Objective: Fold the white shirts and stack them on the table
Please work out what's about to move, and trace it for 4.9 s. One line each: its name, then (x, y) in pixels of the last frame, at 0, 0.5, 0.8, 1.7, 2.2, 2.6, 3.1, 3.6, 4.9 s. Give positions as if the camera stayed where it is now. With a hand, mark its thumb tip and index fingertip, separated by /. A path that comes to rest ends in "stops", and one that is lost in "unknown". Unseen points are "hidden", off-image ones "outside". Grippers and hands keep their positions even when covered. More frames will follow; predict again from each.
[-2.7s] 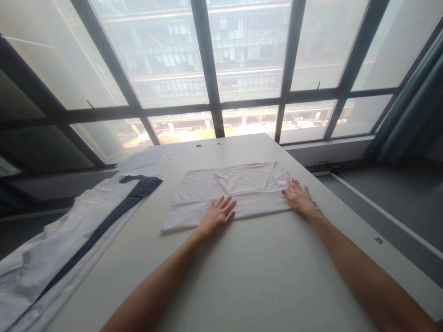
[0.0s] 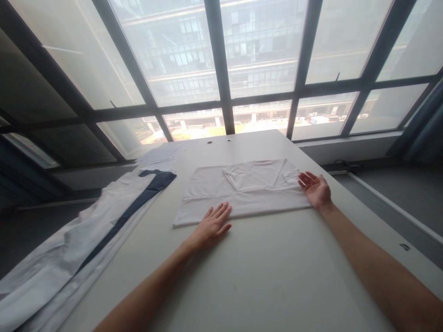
white shirt: (245, 190) (245, 190) (245, 190) (245, 190) (245, 190) (245, 190) (245, 190) (245, 192) (244, 207)
right hand: (320, 174)/(307, 174) (257, 216)/(250, 205) (258, 215)/(251, 205) (259, 215)/(251, 205) (258, 215)/(251, 205) (258, 215)/(251, 205) (258, 215)/(251, 204) (257, 215)/(252, 210) (291, 181)/(281, 178)

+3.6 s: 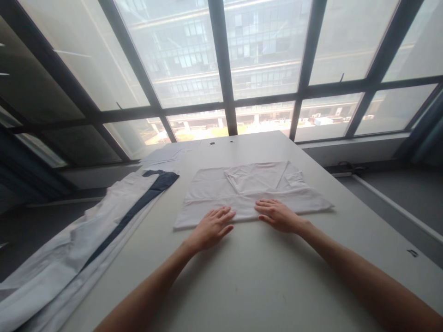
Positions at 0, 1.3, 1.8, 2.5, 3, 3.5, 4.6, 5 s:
white shirt: (247, 194) (246, 208) stops
right hand: (258, 217)/(254, 211) (294, 183)/(284, 179) (332, 174)/(312, 174) (313, 176)/(299, 182) (306, 177)/(296, 183) (302, 186)/(298, 185) (287, 173)/(284, 171) (291, 167)/(290, 167)

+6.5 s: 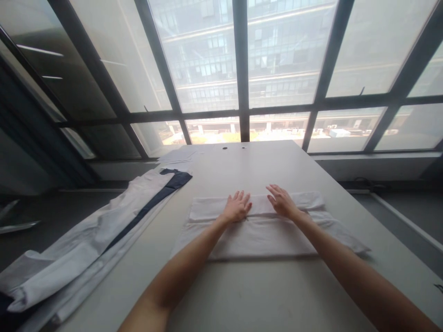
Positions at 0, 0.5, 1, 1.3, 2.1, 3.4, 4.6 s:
left hand: (251, 203)/(250, 194) (252, 205)/(252, 196) (251, 205)/(252, 196) (250, 204)/(252, 196) (251, 204)/(249, 194) (265, 209)/(262, 198) (265, 209)/(262, 197)
right hand: (269, 196)/(266, 188) (261, 200)/(259, 191) (267, 200)/(269, 191) (302, 197)/(305, 189) (273, 200)/(275, 192) (272, 199)/(274, 191) (299, 194)/(306, 190)

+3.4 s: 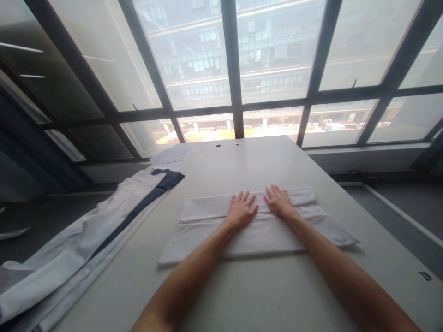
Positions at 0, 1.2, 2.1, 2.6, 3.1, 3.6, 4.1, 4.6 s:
right hand: (265, 197)/(267, 189) (292, 190)/(299, 186) (267, 200)/(266, 191) unknown

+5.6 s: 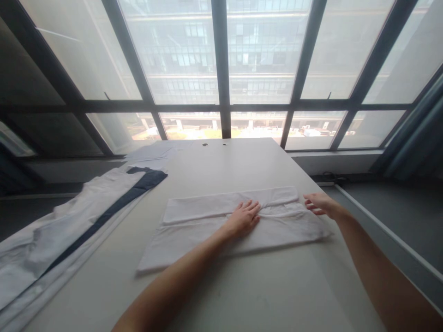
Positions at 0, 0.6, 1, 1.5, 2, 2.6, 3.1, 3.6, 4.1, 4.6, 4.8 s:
white shirt: (232, 225) (234, 224) (234, 224) (221, 225) (216, 225) stops
right hand: (301, 197)/(305, 200) (305, 204)/(297, 201) (298, 196)/(295, 192) (261, 203)/(261, 195) (279, 199)/(275, 200) (283, 240)/(281, 218) (292, 244)/(277, 222) (281, 211)/(276, 201) (259, 227)/(259, 207) (258, 254)/(250, 223) (258, 241)/(248, 221)

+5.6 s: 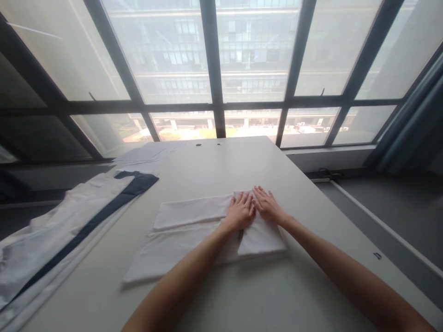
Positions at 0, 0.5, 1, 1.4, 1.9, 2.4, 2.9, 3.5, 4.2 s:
left hand: (255, 207)/(253, 196) (255, 208)/(254, 196) (253, 209)/(256, 197) (265, 249)/(261, 223) (266, 248)/(261, 220) (255, 229)/(252, 212) (255, 232)/(250, 213) (254, 231)/(250, 212) (259, 240)/(263, 223)
right hand: (255, 200)/(253, 190) (261, 203)/(261, 193) (260, 226)/(256, 210) (263, 217)/(259, 205) (243, 201)/(243, 193) (270, 183)/(260, 179) (284, 181)/(274, 178) (250, 200)/(248, 192) (258, 196)/(255, 190)

